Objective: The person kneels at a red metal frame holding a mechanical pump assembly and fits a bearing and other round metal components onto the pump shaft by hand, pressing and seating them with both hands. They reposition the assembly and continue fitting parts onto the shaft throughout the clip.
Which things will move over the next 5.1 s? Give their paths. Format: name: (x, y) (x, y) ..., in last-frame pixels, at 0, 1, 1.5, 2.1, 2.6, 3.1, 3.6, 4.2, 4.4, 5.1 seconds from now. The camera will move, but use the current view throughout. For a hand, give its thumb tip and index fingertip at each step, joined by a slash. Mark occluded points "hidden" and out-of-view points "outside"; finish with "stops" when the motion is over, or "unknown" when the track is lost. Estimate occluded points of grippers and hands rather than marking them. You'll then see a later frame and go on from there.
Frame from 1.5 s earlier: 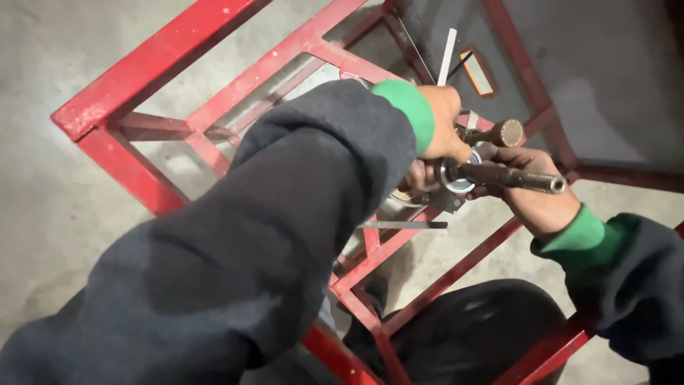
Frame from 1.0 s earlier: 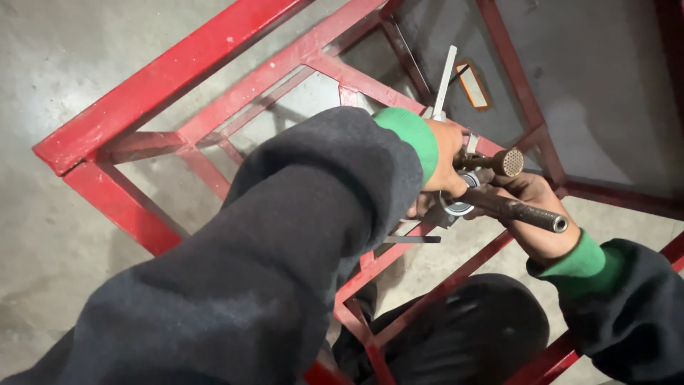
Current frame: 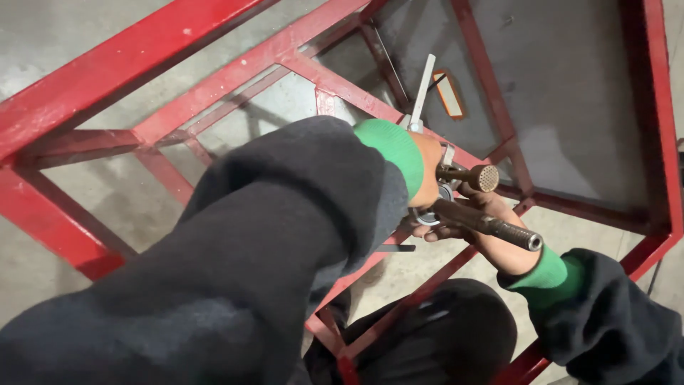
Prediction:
metal pump assembly with shaft and bearing: (436, 203) (433, 208) (429, 204) (435, 197) (431, 200) (421, 209) (464, 254) (445, 261) (442, 263) (440, 245)
left hand: (426, 197)/(425, 182) (438, 197)/(423, 171) (437, 203)/(412, 186) (430, 182)/(403, 205) (445, 183)/(424, 207) (429, 182)/(416, 191) (428, 219)/(415, 229) (407, 241)/(408, 228) (408, 246)/(407, 236) (410, 225)/(397, 224)
right hand: (447, 207)/(431, 188) (453, 212)/(437, 186) (453, 222)/(453, 182) (456, 216)/(451, 198) (466, 185)/(443, 172) (445, 195)/(431, 187) (517, 250)/(519, 235) (491, 244)/(492, 235) (485, 243)/(486, 236) (485, 247)/(472, 223)

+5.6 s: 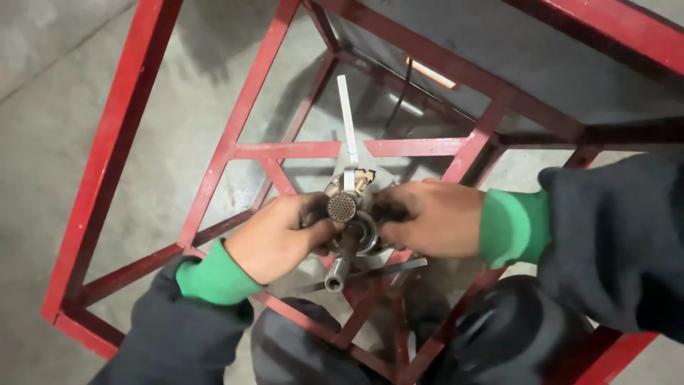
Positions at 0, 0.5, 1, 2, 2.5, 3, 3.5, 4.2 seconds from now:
metal pump assembly with shaft and bearing: (355, 230) (373, 239) (374, 236) (367, 238) (363, 236) (348, 243) (352, 217) (353, 218)
left hand: (335, 226)/(347, 217) (359, 243)/(367, 189) (349, 238)/(368, 193) (344, 241)/(364, 190) (344, 228)/(357, 186) (324, 233)/(319, 181) (331, 210)/(343, 213) (334, 211)/(341, 216)
right hand: (383, 234)/(379, 209) (373, 242)/(374, 236) (373, 238)/(379, 237) (376, 240)/(354, 218) (377, 232)/(363, 225) (371, 222)/(370, 225) (368, 205)/(365, 200) (374, 214)/(361, 202)

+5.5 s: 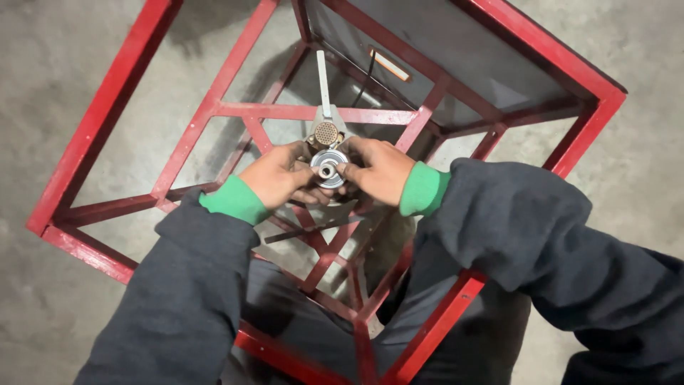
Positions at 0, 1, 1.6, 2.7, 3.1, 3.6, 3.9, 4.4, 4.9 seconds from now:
right hand: (341, 168)/(337, 157) (347, 168)/(337, 155) (343, 171)/(334, 157) (346, 166)/(341, 153) (351, 167)/(344, 152) (352, 170)/(342, 151) (354, 170)/(342, 151) stops

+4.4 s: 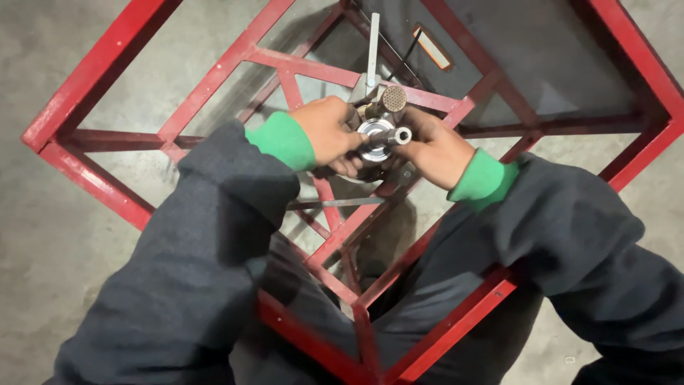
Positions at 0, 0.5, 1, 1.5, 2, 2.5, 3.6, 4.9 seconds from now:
left hand: (363, 137)/(361, 141) (365, 134)/(362, 135) (365, 135)/(356, 137) (363, 132)/(364, 140) (366, 126)/(364, 132) (366, 128)/(362, 129) (361, 132)/(362, 136) (366, 110)/(358, 125)

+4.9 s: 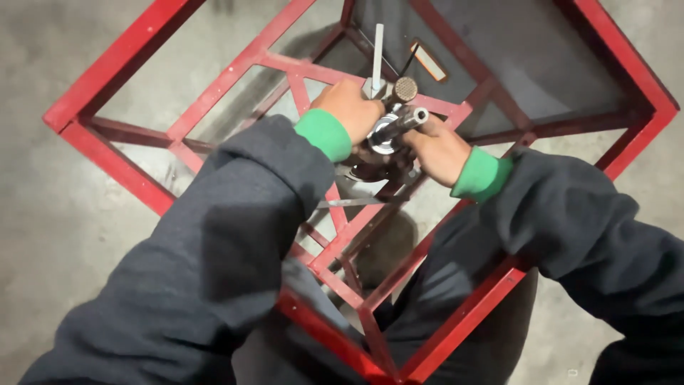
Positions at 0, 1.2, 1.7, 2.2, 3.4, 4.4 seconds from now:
metal pump assembly with shaft and bearing: (385, 135) (375, 134) (371, 135) (372, 131) (374, 135) (373, 139)
left hand: (375, 107)/(366, 123) (362, 96)/(352, 113) (358, 98)/(349, 110) (372, 111)/(365, 118) (367, 129)/(357, 143) (366, 130)/(352, 147)
right hand: (404, 136)/(392, 129) (395, 137)/(381, 133) (403, 118)/(382, 146) (395, 123)/(377, 127) (392, 118)/(379, 118) (383, 114)/(378, 114)

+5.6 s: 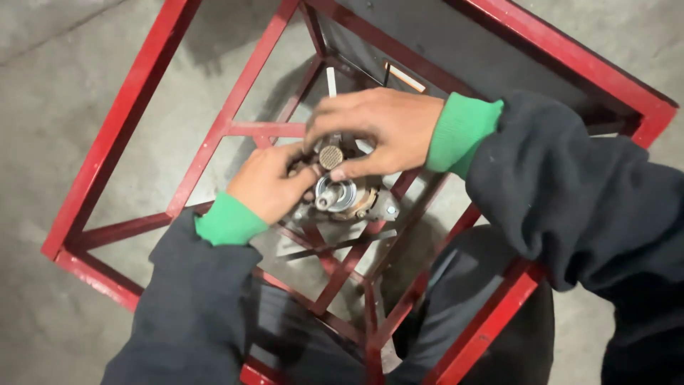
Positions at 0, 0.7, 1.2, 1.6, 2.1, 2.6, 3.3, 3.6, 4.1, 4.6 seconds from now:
metal pump assembly with shaft and bearing: (337, 192) (344, 186) (356, 186) (366, 185) (359, 194) (333, 187) (327, 186) (326, 185) (322, 185) (319, 187)
left hand: (317, 169)/(318, 163) (322, 184)/(324, 179) (311, 212)/(305, 184) (290, 193)/(295, 160) (330, 181)/(339, 144) (314, 138)/(333, 114) (316, 139)/(327, 114) (318, 136)/(325, 114) (315, 132)/(320, 117) (311, 136)/(316, 116)
right hand: (337, 179)/(308, 145) (337, 168)/(320, 147) (343, 169)/(323, 143) (351, 171)/(329, 132) (378, 157)/(355, 87) (362, 114)/(352, 72) (354, 130)/(346, 116) (355, 125)/(342, 113) (353, 131)/(338, 112) (352, 130)/(337, 115)

